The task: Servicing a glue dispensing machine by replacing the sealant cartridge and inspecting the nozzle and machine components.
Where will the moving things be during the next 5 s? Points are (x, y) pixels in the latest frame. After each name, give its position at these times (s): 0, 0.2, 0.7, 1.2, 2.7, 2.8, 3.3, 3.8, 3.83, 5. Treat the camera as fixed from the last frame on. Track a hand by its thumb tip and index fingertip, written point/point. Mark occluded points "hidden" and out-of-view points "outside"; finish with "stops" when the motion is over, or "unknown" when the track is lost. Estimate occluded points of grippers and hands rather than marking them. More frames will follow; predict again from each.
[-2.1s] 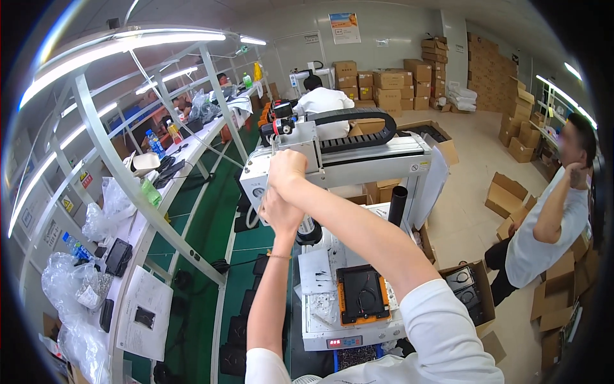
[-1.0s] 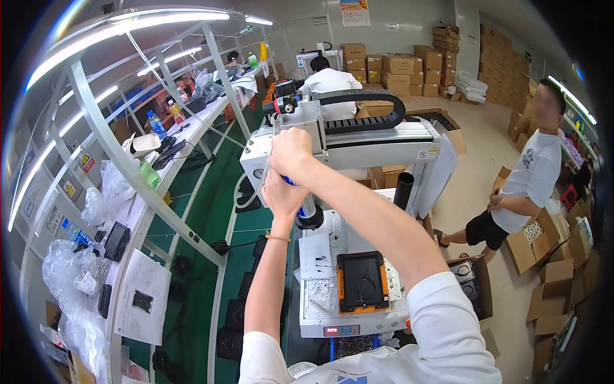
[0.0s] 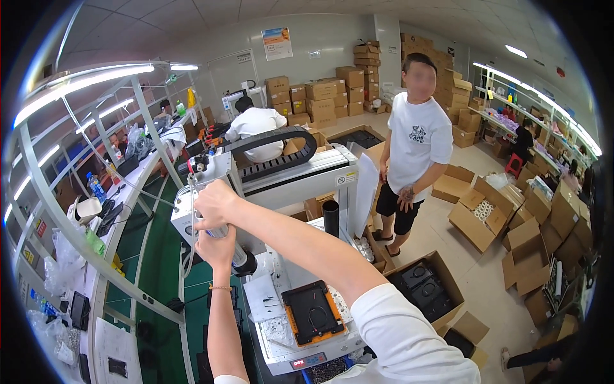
white sealant cartridge with blue band: (228, 244) (232, 247) (225, 241) (235, 250) (222, 228) (219, 227) (219, 233) (213, 231) (213, 231) (229, 245)
left hand: (231, 224)/(211, 219) (233, 225)/(212, 217) (230, 222)/(208, 223) (234, 225)/(217, 219) (238, 219)/(214, 221) (230, 215)/(210, 219) (220, 207)/(201, 216) (224, 219)/(201, 226) (225, 221)/(204, 228) (237, 226)/(217, 220)
right hand: (201, 226)/(211, 213) (198, 225)/(206, 214) (193, 223)/(206, 212) (201, 225)/(204, 218) (202, 222)/(226, 201) (205, 226)/(220, 202) (333, 211)/(335, 204) (281, 231)/(278, 216) (270, 231)/(267, 215) (196, 223)/(213, 211)

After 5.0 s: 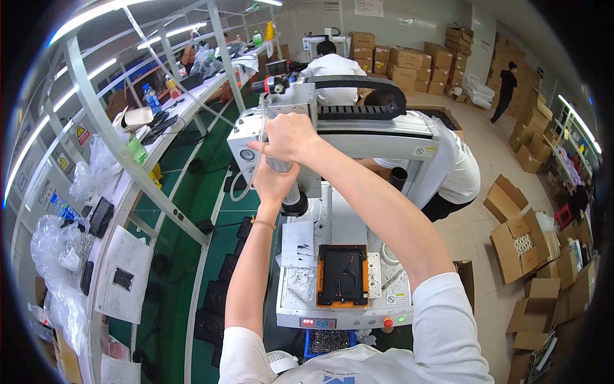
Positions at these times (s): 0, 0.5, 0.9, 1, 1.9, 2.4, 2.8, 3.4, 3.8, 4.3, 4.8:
white sealant cartridge with blue band: (285, 179) (283, 172) (290, 186) (278, 172) (282, 165) (282, 165) (282, 164) (280, 170) (280, 170) (281, 173) (283, 168)
small cream piston plug: hidden hidden hidden hidden (387, 327) (396, 330) (416, 305) (304, 125) (272, 136) stops
translucent air hose: (240, 190) (240, 190) (240, 190) (240, 190) (240, 190) (240, 190) (246, 186) (256, 180) (221, 159) (248, 179) (245, 191)
left hand: (300, 161)/(279, 149) (295, 156)/(275, 147) (294, 155)/(280, 141) (289, 154)/(273, 145) (287, 189)/(255, 167) (280, 183)/(253, 169) (293, 161)/(268, 161) (287, 155)/(259, 166) (237, 139)/(249, 147) (261, 146)/(266, 129) (292, 145)/(270, 148)
right hand: (257, 146)/(278, 139) (259, 147)/(268, 137) (249, 144)/(279, 126) (275, 154)/(306, 128) (389, 333)/(396, 331) (401, 330)/(399, 330) (429, 304)/(419, 296) (313, 128)/(315, 113) (277, 139)/(270, 129) (297, 150)/(281, 117) (365, 173)/(365, 150)

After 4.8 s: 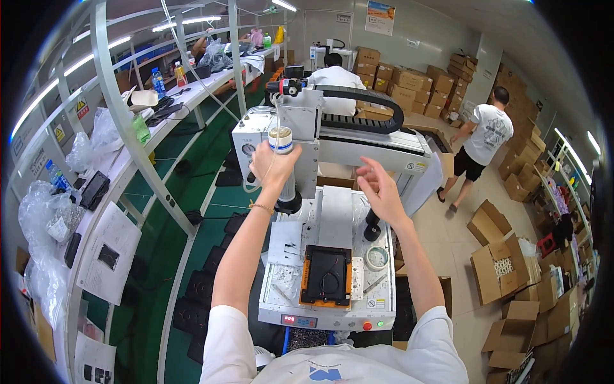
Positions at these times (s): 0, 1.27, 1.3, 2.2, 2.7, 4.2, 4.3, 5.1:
white sealant cartridge with blue band: (283, 167) (287, 167) (287, 167) (282, 164) (281, 166) (281, 193) hidden hidden
black cylindrical sleeve: (373, 215) (373, 215) (373, 215) (373, 215) (373, 215) (277, 145) (279, 169) (278, 168)
translucent air hose: (253, 180) (253, 180) (253, 180) (253, 180) (253, 180) (177, 141) (177, 142) (176, 131)
left hand: (296, 146)/(274, 146) (298, 172)/(284, 170) (299, 172)/(285, 170) (302, 165)/(279, 163) (298, 156)/(272, 148) (199, 127)/(218, 115) (202, 126)/(220, 117) (202, 119)/(224, 107)
right hand: (361, 180)/(363, 159) (268, 140)/(280, 137) (269, 139)/(280, 137) (278, 144)/(301, 136) (378, 233)/(392, 223) (275, 145)/(288, 125) (281, 153)/(290, 128) (262, 140)/(293, 127)

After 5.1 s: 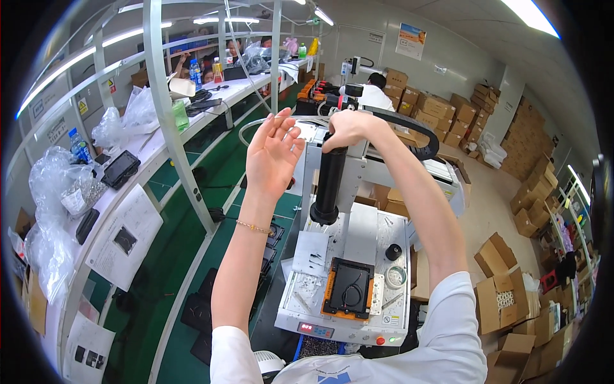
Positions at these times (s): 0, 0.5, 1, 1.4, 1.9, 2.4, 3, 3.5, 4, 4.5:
translucent air hose: (261, 122) (263, 121) (264, 124) (264, 128) (264, 131) (262, 127) (261, 134) (264, 137) (268, 142) (269, 148)
left hand: (267, 117)/(289, 110) (264, 117)/(288, 109) (275, 120)/(298, 112) (271, 124)/(293, 115) (270, 126)/(291, 118) (269, 124)/(290, 116) (269, 129)/(289, 121) (272, 135)/(289, 126) (278, 139)/(295, 130) (282, 141)/(300, 132)
right hand: (315, 149)/(342, 141) (314, 142)/(340, 137) (317, 153)/(340, 141) (317, 151)/(343, 146) (314, 144)/(344, 140) (317, 151)/(350, 148) (314, 147)/(347, 152) (320, 149)/(352, 148) (319, 149)/(355, 149) (320, 154)/(350, 148)

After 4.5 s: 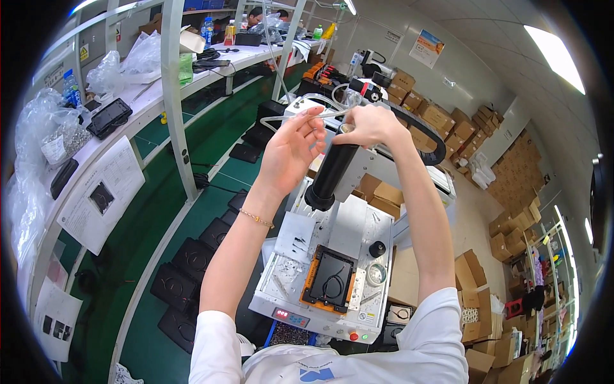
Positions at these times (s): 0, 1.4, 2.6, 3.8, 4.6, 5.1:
translucent air hose: (280, 118) (286, 159) stops
left hand: (300, 114)/(321, 108) (345, 184)/(323, 166) (339, 172)/(321, 162) (341, 170)/(328, 163) (342, 171)/(326, 162) (345, 176)/(320, 156)
right hand: (332, 137)/(362, 137) (328, 135)/(349, 130) (330, 136)/(338, 124) (325, 137)/(340, 130) (324, 139)/(338, 132) (386, 211)/(398, 204)

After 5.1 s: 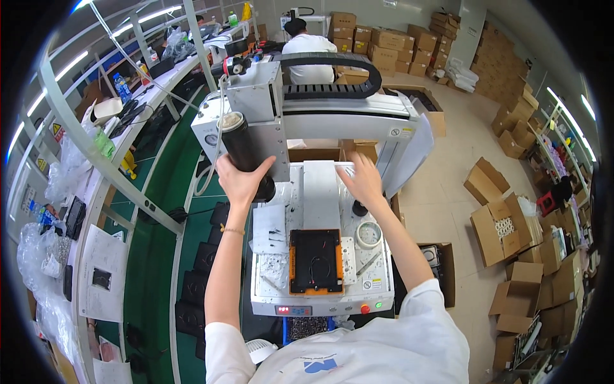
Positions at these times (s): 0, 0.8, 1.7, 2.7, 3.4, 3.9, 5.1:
black screw cap: (360, 208) (248, 117) (214, 122) (222, 116) (216, 119) (178, 140) (180, 150)
translucent air hose: (205, 179) (168, 159) (161, 153) hidden (151, 148) (156, 151) (163, 195)
left hand: (268, 158)/(236, 152) (178, 141)/(181, 123) (158, 146)/(179, 124) unknown
right hand: (338, 169)/(350, 154) (256, 124)/(259, 96) (220, 125)/(245, 97) (233, 125)/(254, 90) (241, 121)/(234, 101) (233, 130)/(198, 111) (333, 327)/(291, 337)

